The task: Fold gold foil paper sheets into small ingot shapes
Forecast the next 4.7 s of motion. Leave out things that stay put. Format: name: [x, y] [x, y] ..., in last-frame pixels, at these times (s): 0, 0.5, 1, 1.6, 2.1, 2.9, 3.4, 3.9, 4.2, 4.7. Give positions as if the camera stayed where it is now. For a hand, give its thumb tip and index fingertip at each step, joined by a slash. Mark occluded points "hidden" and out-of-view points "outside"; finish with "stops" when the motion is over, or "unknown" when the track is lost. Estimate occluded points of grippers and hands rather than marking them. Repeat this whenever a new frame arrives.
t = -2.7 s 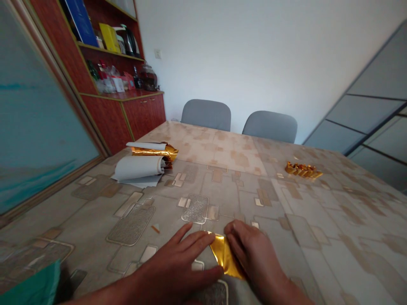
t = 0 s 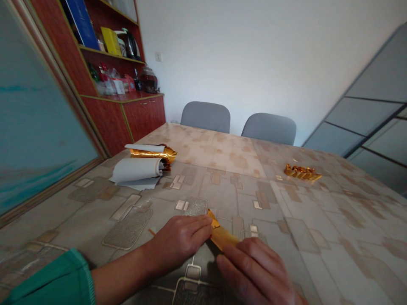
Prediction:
gold foil paper sheet: [223, 237] [217, 242] [212, 269] [213, 260] [204, 257] [204, 257] [206, 253] [204, 253] [205, 254] [206, 257]
left hand: [210, 235]/[214, 232] [200, 221]/[211, 215] [215, 240]/[217, 242] [208, 278]/[201, 293] [191, 267]/[184, 280] [190, 261]/[181, 266] unknown
right hand: [231, 265]/[214, 264] [234, 269]/[232, 239] [220, 258]/[218, 267] [213, 267]/[221, 272] [211, 271]/[211, 274] [213, 264]/[212, 269] [212, 262]/[210, 268] [211, 260]/[210, 267] [213, 260]/[213, 265] [218, 266]/[214, 271]

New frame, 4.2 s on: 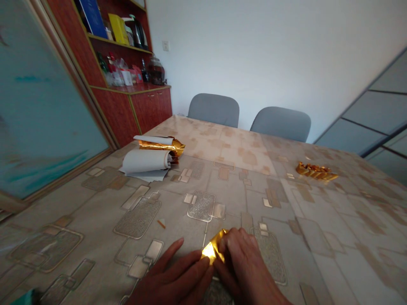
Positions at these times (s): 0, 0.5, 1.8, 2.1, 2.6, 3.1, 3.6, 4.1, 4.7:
gold foil paper sheet: [213, 248] [214, 251] [226, 246] [229, 225] [233, 230] [242, 226] [240, 260] [235, 247] [227, 250]
left hand: [201, 289]/[215, 275] [193, 303]/[203, 272] [215, 251]/[209, 263] [224, 242]/[225, 235] [226, 245]/[224, 238] [227, 240]/[225, 240] [218, 239]/[219, 242] [220, 230]/[213, 217] [216, 245]/[212, 255]
right hand: [220, 254]/[221, 260] [225, 260]/[222, 265] [246, 233]/[244, 227] unknown

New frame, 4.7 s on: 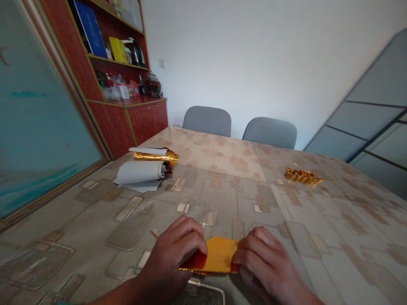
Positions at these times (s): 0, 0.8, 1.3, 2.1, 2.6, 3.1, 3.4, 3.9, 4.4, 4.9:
gold foil paper sheet: [218, 256] [210, 267] [211, 263] [213, 261] [215, 262] stops
left hand: [207, 251]/[203, 261] [197, 272]/[194, 287] [197, 289]/[210, 284] unknown
right hand: [235, 260]/[234, 270] [219, 281]/[227, 285] [220, 267]/[224, 267] [216, 254]/[223, 259] [216, 247]/[223, 254] [214, 246]/[223, 251] [215, 247]/[226, 250] [215, 251]/[224, 255] [214, 260]/[224, 255] [226, 252]/[226, 254]

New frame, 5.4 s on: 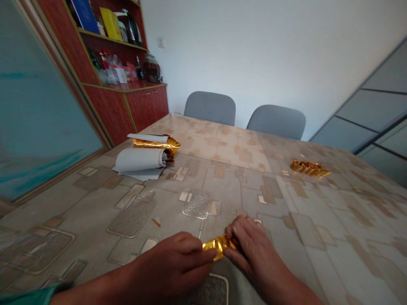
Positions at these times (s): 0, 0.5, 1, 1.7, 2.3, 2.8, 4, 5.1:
gold foil paper sheet: [218, 247] [215, 247] [214, 251] [214, 255] [211, 245] [221, 251] [222, 228] [229, 251]
left hand: [201, 268]/[216, 278] [201, 279]/[212, 280] [208, 254]/[208, 248] [213, 250]/[214, 255] [207, 258]/[209, 251] [215, 253]/[211, 265] [226, 219]/[223, 227] [229, 228]/[217, 254]
right hand: [222, 247]/[230, 246] [227, 237]/[226, 238] [224, 238]/[225, 242] [218, 249]/[223, 254] [219, 250]/[224, 259] [227, 243]/[231, 255] [228, 235]/[227, 241] [231, 254]/[238, 247]

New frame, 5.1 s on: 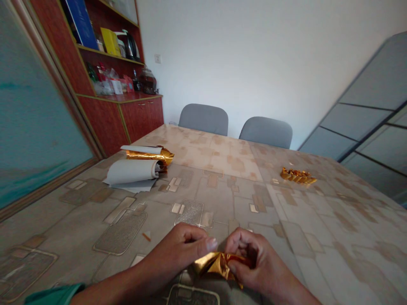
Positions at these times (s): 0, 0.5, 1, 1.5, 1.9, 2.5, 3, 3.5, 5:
gold foil paper sheet: [220, 264] [216, 288] [217, 243] [217, 242] [215, 241] [213, 244] [213, 237] stops
left hand: [219, 239]/[208, 268] [220, 289]/[213, 291] [221, 238]/[212, 245] [218, 232]/[210, 240] [214, 231]/[211, 233] [218, 237]/[208, 241] [221, 246]/[216, 243] [218, 239]/[210, 239] [219, 238]/[218, 250]
right hand: [222, 267]/[229, 260] [218, 274]/[217, 266] [218, 248]/[226, 256] [230, 239]/[222, 235] [225, 251]/[214, 232] [220, 269]/[213, 263] [225, 246]/[228, 260] [216, 262]/[218, 271] [216, 250]/[222, 257]

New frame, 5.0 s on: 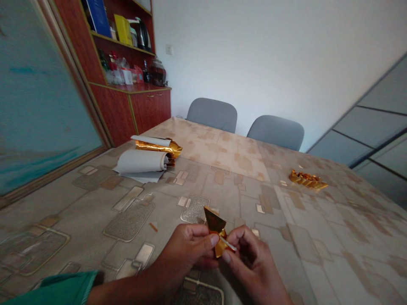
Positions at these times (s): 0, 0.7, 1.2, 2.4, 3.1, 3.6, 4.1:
gold foil paper sheet: [218, 234] [221, 243] [216, 231] [216, 227] [214, 222] stops
left hand: [227, 235]/[224, 247] [232, 245]/[229, 255] [222, 233]/[223, 232] [224, 232]/[223, 229] [220, 228]/[216, 228] [220, 227]/[216, 226] [221, 229]/[219, 227]
right hand: [222, 247]/[228, 254] [226, 245]/[229, 257] [221, 247]/[228, 256] [220, 244]/[221, 258] [220, 229]/[220, 245] [222, 234]/[218, 246] [224, 237]/[221, 246]

